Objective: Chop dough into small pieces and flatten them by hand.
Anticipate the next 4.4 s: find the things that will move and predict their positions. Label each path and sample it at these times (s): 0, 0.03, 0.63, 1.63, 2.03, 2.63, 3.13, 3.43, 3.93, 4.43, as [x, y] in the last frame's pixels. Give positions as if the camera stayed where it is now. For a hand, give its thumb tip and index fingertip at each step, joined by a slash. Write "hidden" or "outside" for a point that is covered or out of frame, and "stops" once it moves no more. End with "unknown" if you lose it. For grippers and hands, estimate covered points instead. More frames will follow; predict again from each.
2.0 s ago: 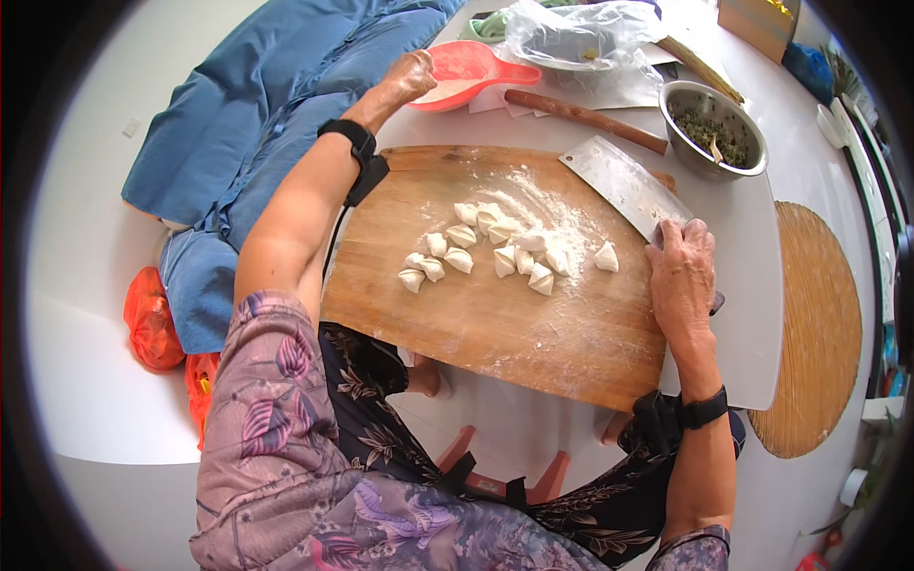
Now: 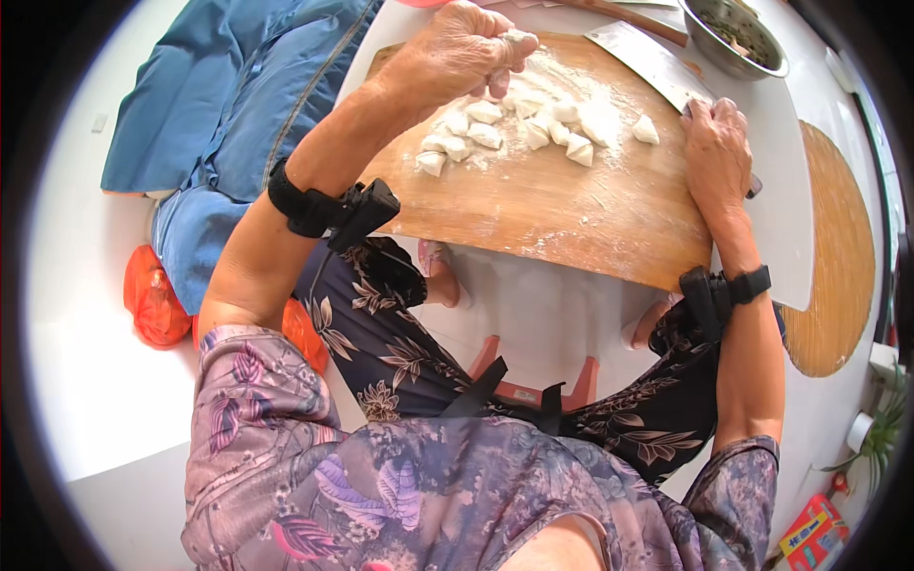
cluster of cut dough pieces: [514, 128] [514, 128] [514, 128] [514, 128] [513, 122] [551, 108] [575, 97] [567, 93] [545, 78] [546, 66]
left hand: [556, 52]/[539, 77] [564, 52]/[549, 76] [570, 54]/[593, 64] [419, 103]/[456, 90] [476, 162]/[438, 114] [547, 127]/[520, 70] [578, 122]/[559, 66] [613, 135]/[592, 75] [570, 90]/[552, 55] [572, 92]/[555, 43]

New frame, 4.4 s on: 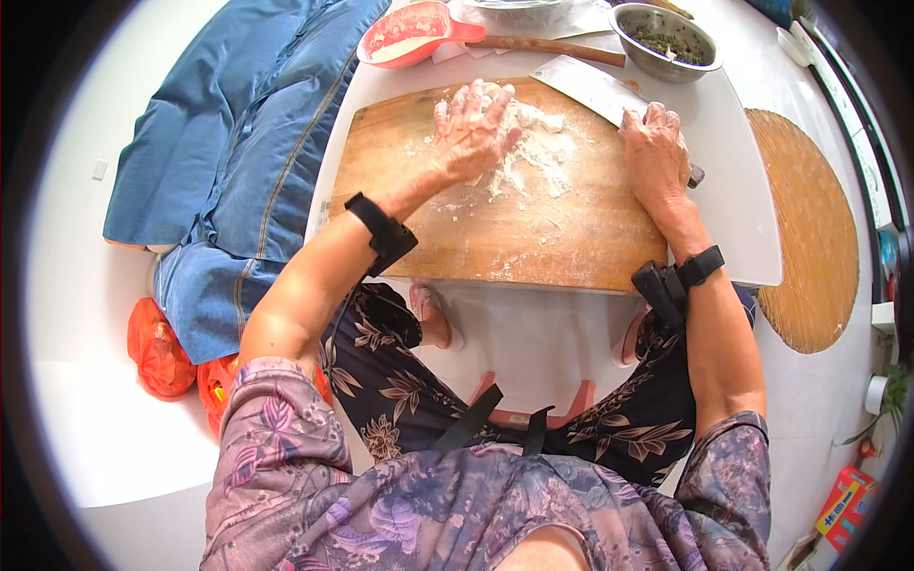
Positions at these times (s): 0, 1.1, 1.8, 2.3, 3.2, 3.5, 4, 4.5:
cluster of cut dough pieces: [500, 111] [504, 148] [513, 159] stops
small white dough piece: hidden hidden hidden [443, 165] [427, 180] stops
left hand: [524, 131]/[506, 88] [512, 203]/[514, 155] [495, 196]/[474, 150] [459, 190]/[436, 155] [431, 185]/[426, 163] [438, 185]/[434, 164] [437, 170]/[445, 157] [427, 174]/[424, 161]
right hand: [636, 135]/[633, 120] [627, 131]/[620, 109] [596, 172]/[599, 139] [602, 190]/[604, 166] [607, 171]/[605, 154] stops

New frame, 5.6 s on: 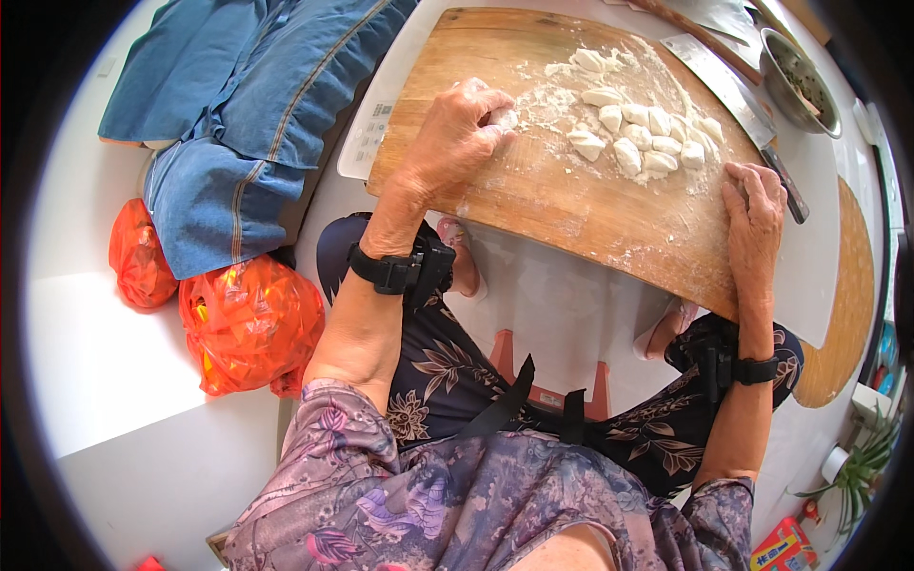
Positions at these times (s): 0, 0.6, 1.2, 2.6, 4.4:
small white dough piece: [503, 120] hidden hidden [490, 82] [498, 62]
small white dough piece: [586, 144] [586, 144] [586, 144] [586, 144] [542, 137]
left hand: [509, 132]/[509, 104] [559, 110]/[523, 55] unknown

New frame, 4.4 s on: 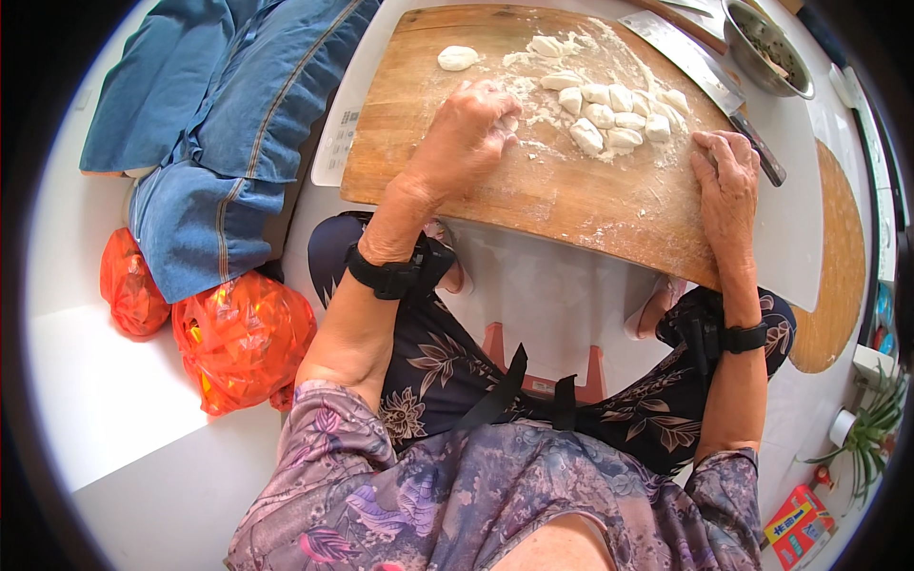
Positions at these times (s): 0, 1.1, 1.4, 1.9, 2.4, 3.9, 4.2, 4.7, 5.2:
small white dough piece: [507, 126] hidden hidden hidden [512, 136] hidden [502, 150] stops
left hand: [516, 129]/[516, 111] [562, 124]/[523, 62] [571, 129]/[529, 59] [576, 137]/[533, 66] [538, 82]/[500, 52] [499, 113]/[491, 103] [514, 112]/[504, 77] [556, 156]/[526, 88] [516, 153]/[514, 111]

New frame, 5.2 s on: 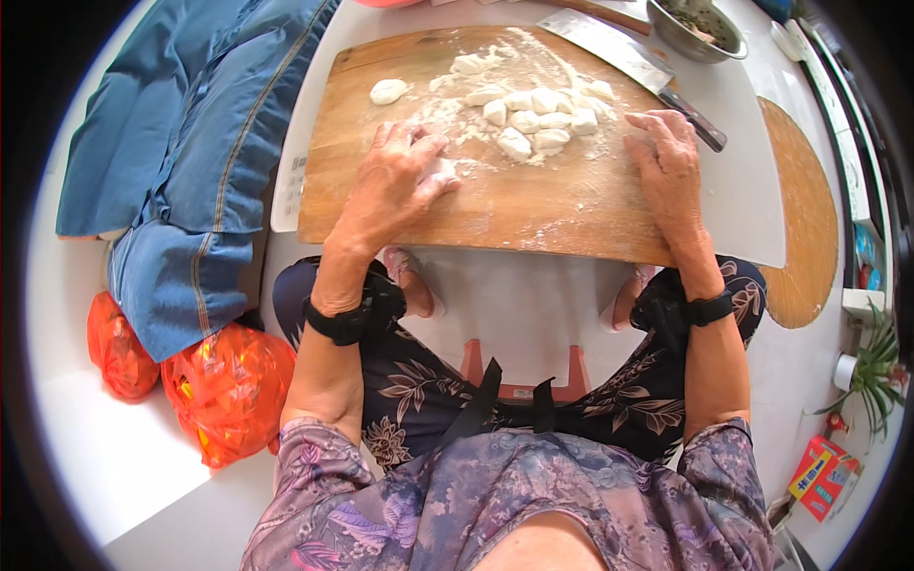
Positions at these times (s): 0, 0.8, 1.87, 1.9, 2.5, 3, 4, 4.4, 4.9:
small white dough piece: [440, 171] [410, 127] [401, 129] stops
small white dough piece: hidden [586, 123] [562, 163] [560, 165] [547, 168] [547, 173] [464, 156] [464, 158] [468, 179]
left hand: [451, 174]/[443, 134] [416, 125]/[411, 109] [545, 183]/[549, 148] [552, 184]/[556, 148] [535, 173]/[539, 153] [546, 180]/[545, 158] [471, 158]/[471, 136] [473, 162]/[475, 142] [470, 167]/[476, 145]
right hand: [632, 141]/[637, 121] [596, 132]/[598, 111] [578, 163]/[567, 151] [574, 167]/[563, 153] [567, 159]/[543, 148] [567, 165]/[550, 156] [598, 147]/[597, 144] stops

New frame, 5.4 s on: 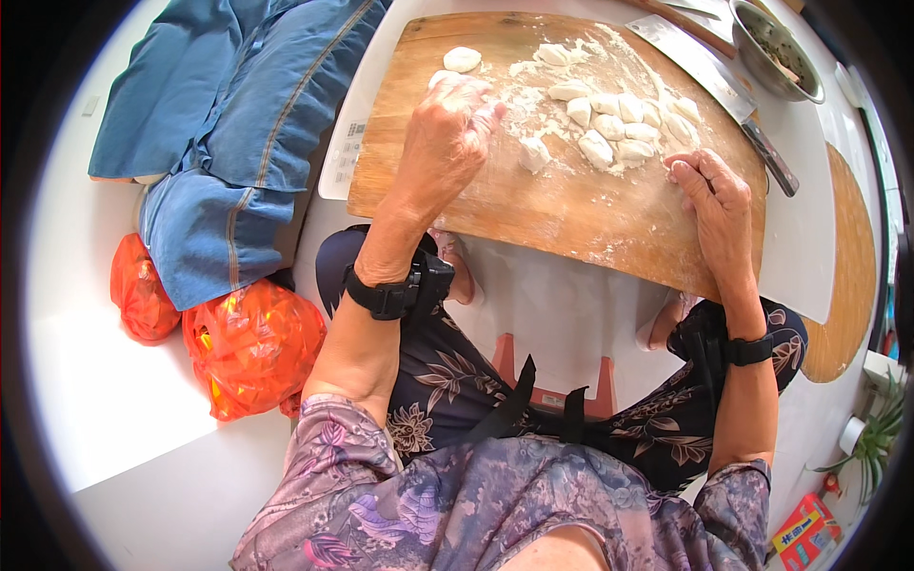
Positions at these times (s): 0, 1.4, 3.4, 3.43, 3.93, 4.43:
small white dough piece: [534, 154] hidden hidden hidden hidden [506, 140]
left hand: [511, 113]/[497, 98] [588, 151]/[547, 78] [554, 117]/[510, 62] [562, 123]/[516, 62] [573, 131]/[533, 68] [524, 151]/[511, 106]

